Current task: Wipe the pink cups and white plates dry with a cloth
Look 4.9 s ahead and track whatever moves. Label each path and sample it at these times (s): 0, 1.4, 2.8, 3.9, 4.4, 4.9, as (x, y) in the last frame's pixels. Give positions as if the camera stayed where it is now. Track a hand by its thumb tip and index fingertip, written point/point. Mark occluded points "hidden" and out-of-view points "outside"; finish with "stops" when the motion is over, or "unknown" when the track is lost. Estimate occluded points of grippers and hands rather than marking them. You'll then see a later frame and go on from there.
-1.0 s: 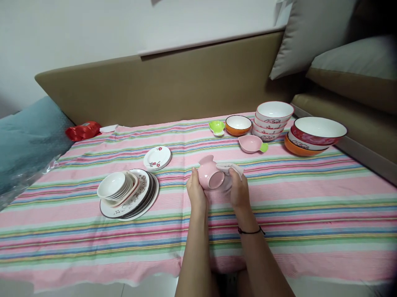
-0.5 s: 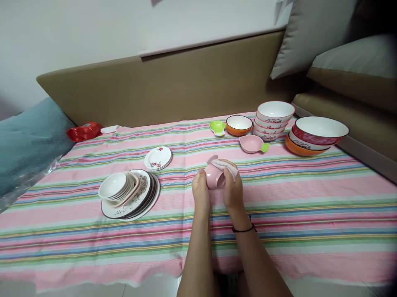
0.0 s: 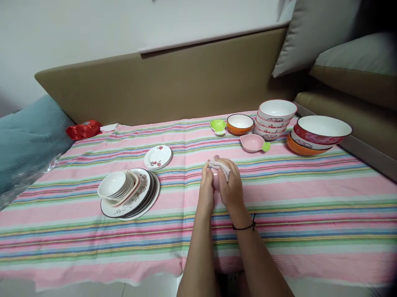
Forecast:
pink bowl with green leaf handle: (215, 174) (203, 167) (220, 177) (223, 171) (211, 169) (206, 167)
pale pink cloth: (220, 167) (212, 168) (234, 166) (232, 162) (213, 168) (212, 167)
left hand: (212, 167)/(216, 159) (191, 170)/(201, 161) (209, 168)/(214, 166) (223, 174)/(228, 170) (198, 168)/(216, 161) (196, 171)/(207, 163)
right hand: (221, 169)/(215, 161) (213, 187)/(204, 188) (237, 168)/(223, 162) (234, 165)/(225, 155) (213, 176)/(204, 170) (209, 188)/(201, 185)

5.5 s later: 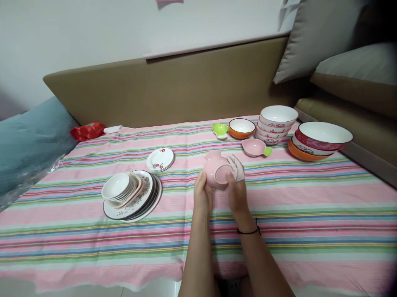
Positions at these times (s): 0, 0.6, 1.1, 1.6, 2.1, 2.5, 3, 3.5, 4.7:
pink bowl with green leaf handle: (217, 171) (211, 171) (204, 171) (200, 171) (200, 172) (200, 172) (203, 172) (206, 175) (212, 182)
pale pink cloth: (237, 169) (218, 171) (218, 176) (235, 171) (232, 193) (233, 190) (233, 190) (225, 186) (251, 169)
left hand: (204, 170)/(210, 165) (203, 170)/(210, 166) (194, 172)/(199, 167) (187, 170)/(191, 163) (186, 172)/(190, 165) (186, 171)/(190, 164) (187, 172)/(192, 164) (191, 171)/(197, 167) (199, 169)/(209, 163)
right hand: (227, 171)/(231, 156) (218, 176)/(211, 164) (218, 182)/(208, 173) (237, 174)/(241, 163) (240, 183)/(246, 177) (242, 174)/(242, 173) (231, 180)/(232, 178) (225, 168)/(219, 165) (242, 175)/(241, 161)

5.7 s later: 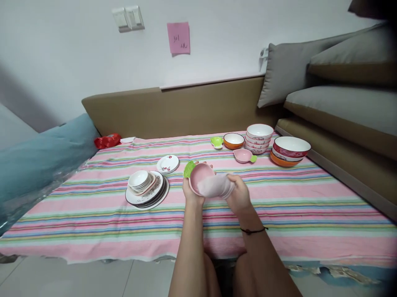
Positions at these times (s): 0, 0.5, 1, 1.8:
pink bowl with green leaf handle: (200, 177) (205, 184) (191, 205) (188, 210)
pale pink cloth: (216, 186) (227, 173) (206, 239) (204, 236)
left hand: (187, 170)/(197, 161) (192, 177)/(200, 171) (184, 194)/(191, 191) (186, 202)/(186, 192)
right hand: (227, 174)/(222, 178) (224, 184)/(221, 178) (202, 247)/(192, 234) (197, 204)/(192, 207)

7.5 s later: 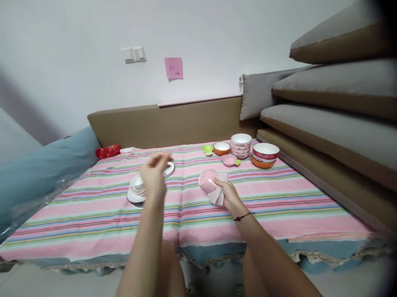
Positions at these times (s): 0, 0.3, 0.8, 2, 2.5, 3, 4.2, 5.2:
pink bowl with green leaf handle: (208, 181) (208, 177) (195, 175) (195, 178) (200, 184) (192, 181) (196, 180) (196, 184)
pale pink cloth: (218, 191) (219, 188) (206, 181) (203, 185) (204, 198) (204, 188) (200, 195) (203, 197)
right hand: (213, 178)/(214, 178) (213, 174)/(213, 173) (199, 182)/(197, 177) (201, 191)/(193, 180) (205, 176)/(200, 178) (195, 197)/(187, 188) (204, 178)/(197, 179) (199, 181)/(195, 184)

